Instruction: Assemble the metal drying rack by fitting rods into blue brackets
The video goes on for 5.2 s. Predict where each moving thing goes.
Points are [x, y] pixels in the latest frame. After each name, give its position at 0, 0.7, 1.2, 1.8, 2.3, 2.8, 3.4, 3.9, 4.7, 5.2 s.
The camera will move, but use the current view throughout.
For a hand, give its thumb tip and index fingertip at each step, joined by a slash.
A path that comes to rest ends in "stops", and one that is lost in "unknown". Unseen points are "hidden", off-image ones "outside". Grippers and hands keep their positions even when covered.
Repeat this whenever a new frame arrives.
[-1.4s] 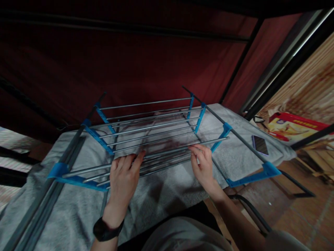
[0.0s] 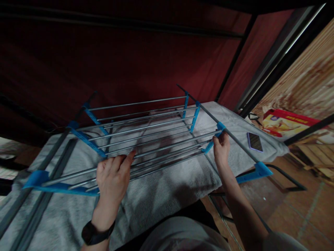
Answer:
left hand: [131, 161]/[134, 150] [130, 161]/[135, 150] [131, 160]/[135, 151] [138, 159]/[137, 151] [139, 158]/[138, 152] [138, 158]/[137, 152] [138, 159]/[138, 154] [138, 159]/[138, 154] [128, 162]/[125, 156] [129, 161]/[124, 163]

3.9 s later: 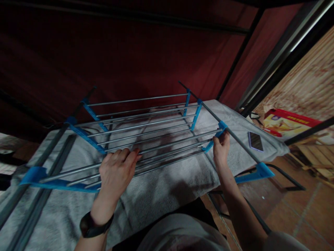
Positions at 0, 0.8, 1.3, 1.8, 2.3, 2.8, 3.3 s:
left hand: [139, 157]/[138, 151] [129, 160]/[125, 154] [129, 159]/[124, 160] [132, 159]/[125, 161] [131, 159]/[125, 160] [124, 161]/[117, 157] [120, 161]/[114, 163]

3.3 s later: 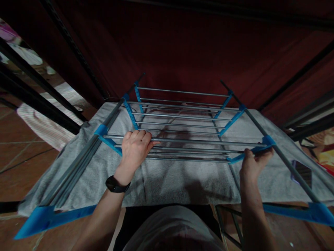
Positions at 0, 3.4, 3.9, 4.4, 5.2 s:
left hand: [154, 140]/[148, 140] [155, 140]/[152, 139] [156, 141]/[151, 139] [158, 141]/[150, 141] [156, 143]/[154, 133]

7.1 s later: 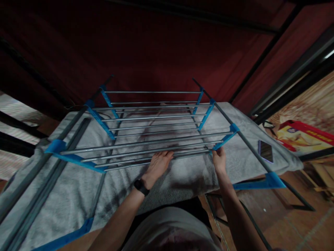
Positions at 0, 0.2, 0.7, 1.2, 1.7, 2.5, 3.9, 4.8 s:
left hand: [171, 158]/[173, 155] [171, 159]/[174, 155] [170, 158]/[174, 155] [169, 158]/[174, 153] [169, 159]/[173, 154] [169, 159]/[174, 154] [170, 158]/[174, 154] [159, 160]/[158, 156]

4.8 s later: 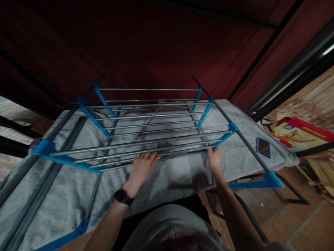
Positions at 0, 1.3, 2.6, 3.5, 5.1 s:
left hand: [158, 158]/[157, 154] [154, 158]/[151, 159] [137, 161]/[132, 162] [95, 172]/[81, 171] [90, 168]/[95, 167]
right hand: [210, 146]/[213, 143] [211, 146]/[213, 142] [210, 147]/[213, 143] [210, 146]/[213, 144] [206, 154]/[211, 148]

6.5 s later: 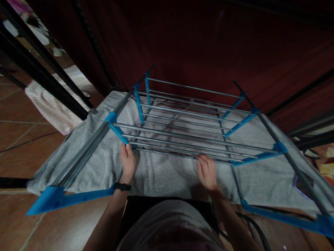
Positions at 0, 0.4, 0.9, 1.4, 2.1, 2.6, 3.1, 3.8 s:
left hand: [128, 146]/[131, 145] [133, 149]/[131, 144] [132, 153]/[132, 145] [132, 152]/[132, 145] [133, 151]/[132, 146] [134, 149]/[132, 146] [131, 146]/[132, 146] [130, 146]/[132, 148]
right hand: [197, 165]/[194, 158] [188, 161]/[185, 154] [183, 158]/[181, 156] [183, 159]/[181, 156] [183, 158]/[181, 156] [178, 163]/[171, 158] [171, 154]/[169, 150] [170, 152]/[169, 150]

